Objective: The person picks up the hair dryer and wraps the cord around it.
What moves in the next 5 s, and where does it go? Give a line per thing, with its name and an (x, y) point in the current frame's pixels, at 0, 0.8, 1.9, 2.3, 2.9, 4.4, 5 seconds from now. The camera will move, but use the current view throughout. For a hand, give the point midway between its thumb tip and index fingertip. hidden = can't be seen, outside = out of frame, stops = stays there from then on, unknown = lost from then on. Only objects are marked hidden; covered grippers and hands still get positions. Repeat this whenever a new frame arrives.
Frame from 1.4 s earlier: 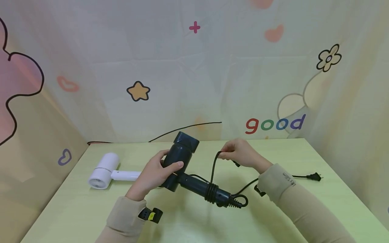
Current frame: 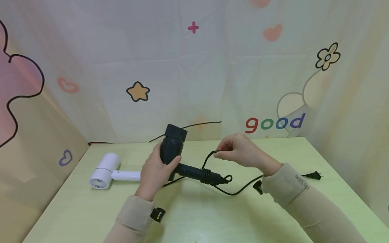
black hair dryer: (181, 165) (174, 158) (168, 153) (167, 151) (167, 151) (177, 156) (182, 165)
left hand: (174, 147) (167, 142) (160, 139) (159, 138) (158, 138) (169, 141) (176, 146)
right hand: (217, 155) (213, 162) (206, 175) (204, 181) (201, 182) (205, 169) (211, 171)

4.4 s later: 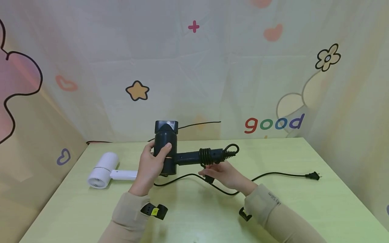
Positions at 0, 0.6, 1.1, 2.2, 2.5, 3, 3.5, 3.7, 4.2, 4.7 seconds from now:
black hair dryer: (176, 156) (181, 165) (186, 174) (187, 171) (185, 167) (185, 163) (188, 165) (192, 163) (211, 151) (241, 143)
left hand: (168, 140) (176, 146) (183, 152) (185, 149) (183, 147) (182, 145) (186, 146) (189, 144) (176, 140) (155, 145)
right hand: (204, 169) (210, 171) (209, 175) (211, 173) (211, 173) (206, 174) (210, 178) (212, 176) (229, 168) (249, 159)

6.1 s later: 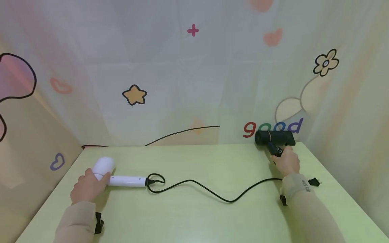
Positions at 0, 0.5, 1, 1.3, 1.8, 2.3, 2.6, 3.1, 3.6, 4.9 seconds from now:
white hair dryer: (109, 180) (109, 180) (109, 180) (109, 182) (108, 182) (108, 180) (108, 178) (113, 174) (121, 172) (144, 165)
left hand: (108, 170) (107, 169) (108, 171) (108, 174) (106, 174) (105, 171) (106, 169) (111, 166) (119, 165) (139, 157)
right hand: (274, 151) (274, 154) (277, 156) (285, 156) (287, 161) (282, 154) (270, 157) (250, 160) (232, 165) (198, 177)

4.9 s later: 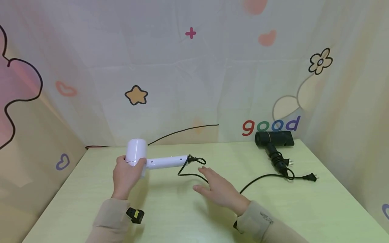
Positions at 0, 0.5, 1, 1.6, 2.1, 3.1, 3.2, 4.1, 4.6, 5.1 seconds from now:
white hair dryer: (146, 162) (155, 159) (158, 158) (156, 157) (156, 157) (168, 168) (170, 171) (171, 176) (166, 171) (161, 163)
left hand: (141, 156) (150, 152) (153, 152) (151, 151) (150, 150) (164, 156) (166, 157) (167, 161) (160, 157) (154, 153)
right hand: (198, 173) (187, 168) (187, 175) (181, 199) (183, 210) (201, 177) (203, 175) (205, 158) (205, 164) (206, 166)

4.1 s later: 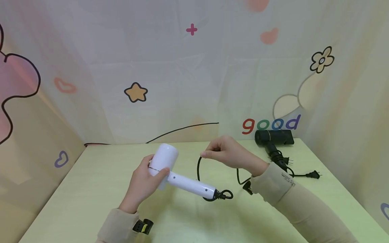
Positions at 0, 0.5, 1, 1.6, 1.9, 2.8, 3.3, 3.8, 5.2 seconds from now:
white hair dryer: (171, 174) (166, 169) (161, 162) (159, 157) (153, 156) (156, 156) (158, 157) (160, 161) (174, 178)
left hand: (167, 159) (160, 156) (154, 152) (151, 149) (146, 149) (152, 152) (152, 151) (155, 153) (173, 163)
right hand: (206, 157) (205, 163) (207, 164) (208, 174) (209, 184) (216, 198) (212, 188) (214, 173) (216, 160)

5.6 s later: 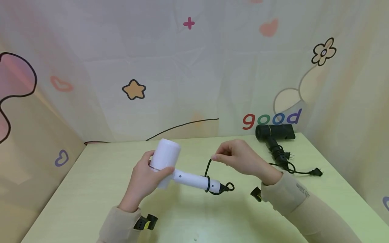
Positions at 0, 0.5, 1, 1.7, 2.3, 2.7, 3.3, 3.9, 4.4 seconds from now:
white hair dryer: (174, 172) (171, 163) (167, 156) (162, 152) (160, 152) (161, 155) (164, 160) (169, 168) (174, 176)
left hand: (170, 157) (165, 151) (160, 147) (155, 146) (153, 146) (154, 148) (158, 151) (166, 156) (173, 163)
right hand: (215, 158) (213, 162) (212, 163) (209, 168) (210, 167) (212, 165) (214, 163) (215, 159) (216, 159)

